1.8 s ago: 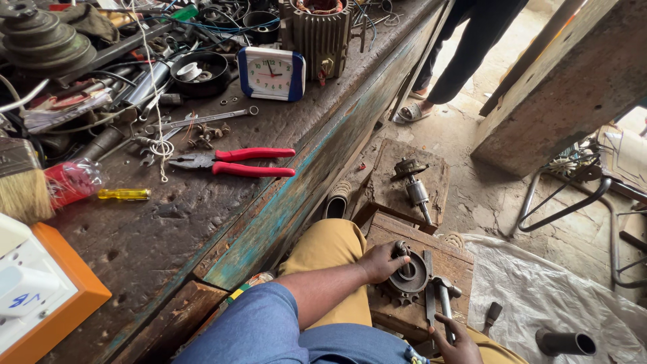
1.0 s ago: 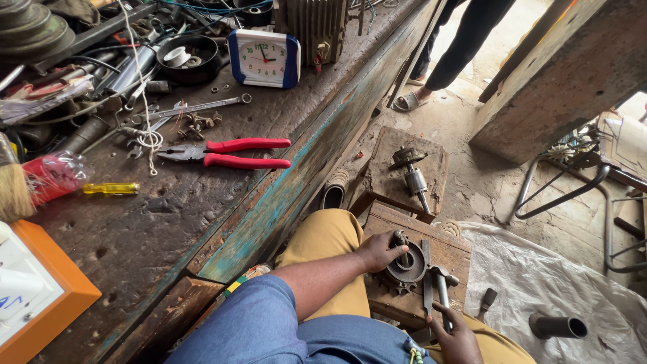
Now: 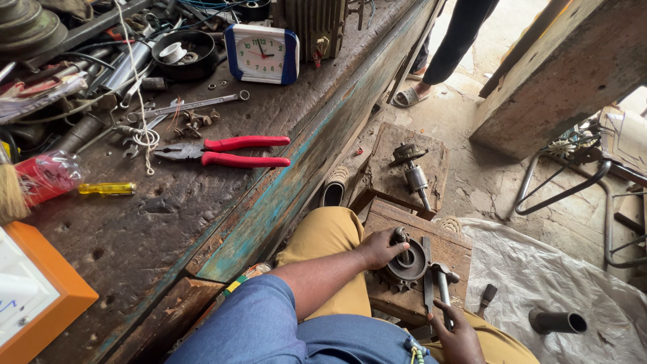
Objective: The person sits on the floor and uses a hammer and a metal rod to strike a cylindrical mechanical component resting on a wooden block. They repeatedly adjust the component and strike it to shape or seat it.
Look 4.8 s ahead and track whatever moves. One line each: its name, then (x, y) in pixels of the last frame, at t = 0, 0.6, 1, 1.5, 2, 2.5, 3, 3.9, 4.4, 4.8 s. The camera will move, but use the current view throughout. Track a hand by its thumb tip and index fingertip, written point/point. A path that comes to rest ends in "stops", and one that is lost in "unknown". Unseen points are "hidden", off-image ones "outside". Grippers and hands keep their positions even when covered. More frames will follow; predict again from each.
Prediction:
right hand: (429, 315)/(437, 302) (429, 314)/(436, 299) (430, 314)/(438, 300) (430, 315)/(438, 300) (428, 316)/(437, 301) (428, 319)/(438, 302) (429, 318)/(437, 302) (430, 315)/(437, 300) (424, 300)/(433, 284) (422, 302)/(432, 285)

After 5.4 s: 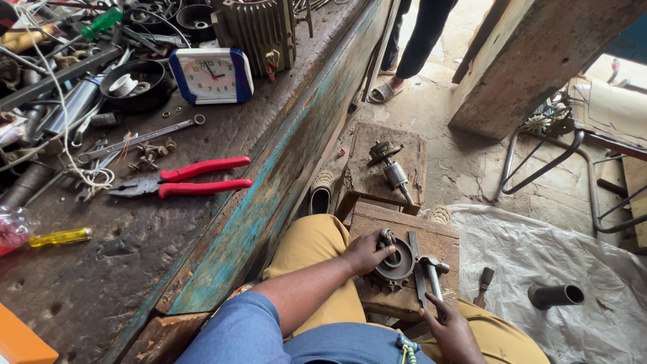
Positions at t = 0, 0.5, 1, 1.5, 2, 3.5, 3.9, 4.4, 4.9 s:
claw hammer with metal handle: (435, 284) (434, 281) (440, 287) (439, 284) (438, 286) (451, 268) (451, 264) (455, 263) (461, 273)
short metal rod: (389, 244) (387, 246) (385, 237) (402, 239) (408, 249) (404, 246) (406, 244) stops
left hand: (394, 249)/(389, 240) (394, 249)/(387, 239) (390, 232)/(386, 232) (407, 252)/(403, 231) (406, 260)/(410, 243) stops
right hand: (421, 311)/(428, 294) (422, 310)/(427, 292) (426, 311)/(444, 285) (427, 311)/(448, 283) (433, 313)/(447, 294) (461, 298)/(464, 274) (458, 293)/(461, 270) (460, 295)/(465, 271) (466, 306)/(470, 283)

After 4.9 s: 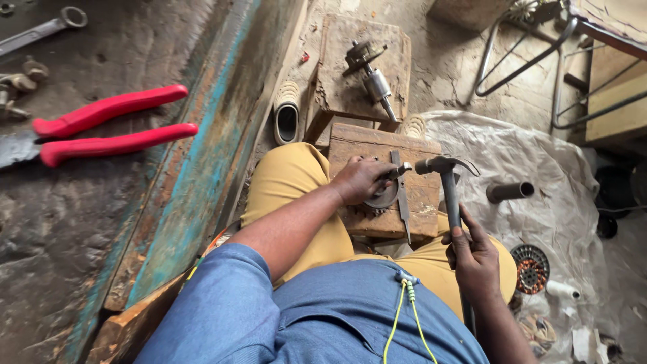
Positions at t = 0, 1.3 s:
claw hammer with metal handle: (451, 199) (441, 183)
right hand: (454, 232)/(458, 208) (456, 216)/(458, 190)

